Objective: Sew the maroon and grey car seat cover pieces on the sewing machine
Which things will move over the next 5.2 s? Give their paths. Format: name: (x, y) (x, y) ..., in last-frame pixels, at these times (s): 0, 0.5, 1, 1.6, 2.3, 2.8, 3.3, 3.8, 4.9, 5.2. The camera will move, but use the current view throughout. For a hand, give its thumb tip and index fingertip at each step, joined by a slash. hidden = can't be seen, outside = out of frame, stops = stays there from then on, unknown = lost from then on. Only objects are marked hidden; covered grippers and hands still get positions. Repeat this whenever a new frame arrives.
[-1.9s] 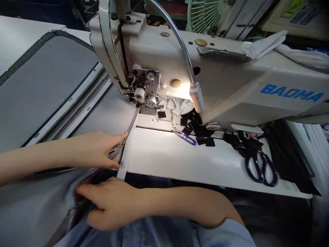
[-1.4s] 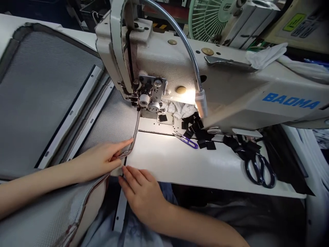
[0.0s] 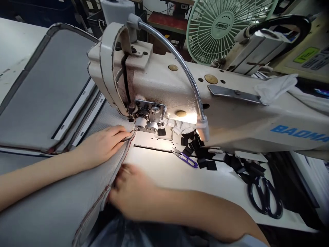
maroon and grey car seat cover: (67, 141) (64, 143) (64, 138) (69, 133) (73, 114) (69, 115) (73, 113) (74, 111) (78, 97) (76, 97)
left hand: (124, 141)/(132, 135) (123, 140)/(134, 135) (122, 130)/(133, 127) (128, 139)/(130, 128) (128, 119)/(128, 118) (119, 155)/(129, 146) (122, 151)/(123, 147) (119, 150)/(123, 151) (126, 132)/(130, 134) (123, 132)/(133, 130)
right hand: (115, 192)/(115, 185) (119, 184)/(122, 184) (123, 170)/(121, 164) (128, 167)/(130, 171) (130, 153)/(127, 149) (121, 149)/(123, 156) (129, 165)/(121, 164) (137, 149)/(134, 144) (138, 140)/(134, 134) (139, 141)/(134, 132)

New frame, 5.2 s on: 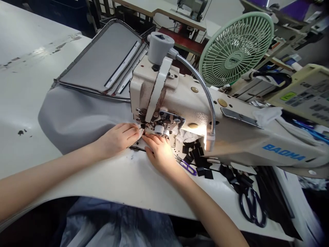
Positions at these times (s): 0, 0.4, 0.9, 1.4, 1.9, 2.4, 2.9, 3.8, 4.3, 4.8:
left hand: (132, 136)/(141, 135) (129, 134)/(134, 141) (132, 137)/(132, 142) (135, 139)/(135, 141) (134, 141)/(137, 141) (137, 131)/(135, 127) (134, 137)/(137, 135) (131, 142)/(136, 142) (131, 141)/(135, 141) (133, 138)/(138, 136)
right hand: (146, 146)/(142, 137) (176, 135)/(174, 131) (177, 134)/(177, 137) (147, 148)/(145, 149) (142, 148)/(142, 139) (139, 143)/(142, 134) (141, 144)/(144, 138) (145, 143)/(142, 138) (143, 141)/(141, 137) (146, 141)/(143, 135)

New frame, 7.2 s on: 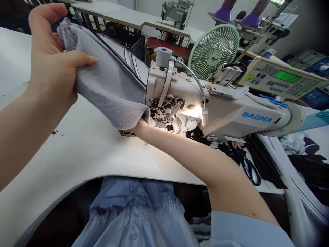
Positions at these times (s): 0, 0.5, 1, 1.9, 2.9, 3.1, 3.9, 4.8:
maroon and grey car seat cover: (111, 82) (110, 95) (112, 97) (111, 94) (116, 91) (114, 92) (113, 93) (111, 93)
left hand: (103, 54)/(69, 8) (89, 107)/(69, 86) (153, 140)/(159, 136) (137, 134)/(142, 127) (143, 125)/(144, 127) (144, 127)/(145, 130) (145, 126)/(146, 125) (142, 134)/(146, 135)

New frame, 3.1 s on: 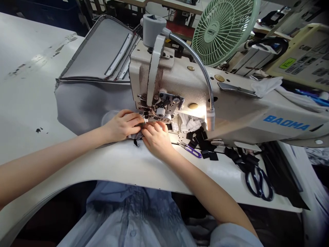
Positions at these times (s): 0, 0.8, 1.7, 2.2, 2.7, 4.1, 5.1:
maroon and grey car seat cover: (98, 84) (97, 86) (96, 85) (99, 81) (99, 81) (98, 80) (105, 79)
left hand: (136, 127)/(138, 130) (137, 126)/(140, 124) (135, 134)/(139, 135) (136, 128)/(139, 129) unknown
right hand: (145, 134)/(143, 132) (151, 132)/(147, 128) (146, 127)/(147, 129) (147, 125)/(147, 126) (149, 124)/(147, 123) (147, 130)/(144, 129) (151, 127)/(147, 128)

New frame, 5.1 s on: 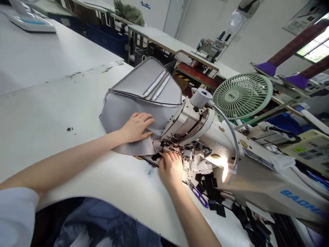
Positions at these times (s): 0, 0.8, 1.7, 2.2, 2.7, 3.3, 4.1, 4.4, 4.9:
maroon and grey car seat cover: (140, 106) (23, 160) (18, 169) outside outside (8, 183) (61, 140) (80, 146) (81, 127)
left hand: (153, 135)/(153, 127) outside (85, 78)/(88, 73) unknown
right hand: (164, 158)/(160, 158) (147, 146)/(145, 142) (134, 129)/(138, 132) (78, 157)/(89, 147) unknown

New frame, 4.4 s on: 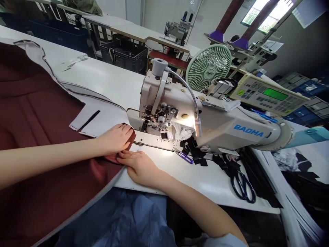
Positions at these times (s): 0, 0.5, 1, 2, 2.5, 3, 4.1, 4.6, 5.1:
maroon and grey car seat cover: (57, 137) (53, 121) (45, 121) (52, 121) (69, 120) (72, 117) (92, 120) (105, 121) (75, 114)
small black square tab: (164, 136) (162, 136) (133, 136) (132, 133) (142, 127) (143, 124) hidden hidden hidden
left hand: (129, 139)/(131, 133) (126, 141)/(131, 131) (127, 142)/(132, 130) (132, 133)/(133, 130) (140, 128)/(141, 125) (141, 126)/(142, 123) (136, 134)/(137, 136) (141, 135)/(140, 135) (139, 135)/(139, 132)
right hand: (129, 166)/(115, 161) (165, 139)/(162, 134) (138, 137)/(136, 140) (124, 154)/(123, 153) (141, 145)/(139, 144) (142, 144)/(139, 142) (141, 140)/(138, 136) (210, 161)/(214, 157) (215, 159)/(221, 161)

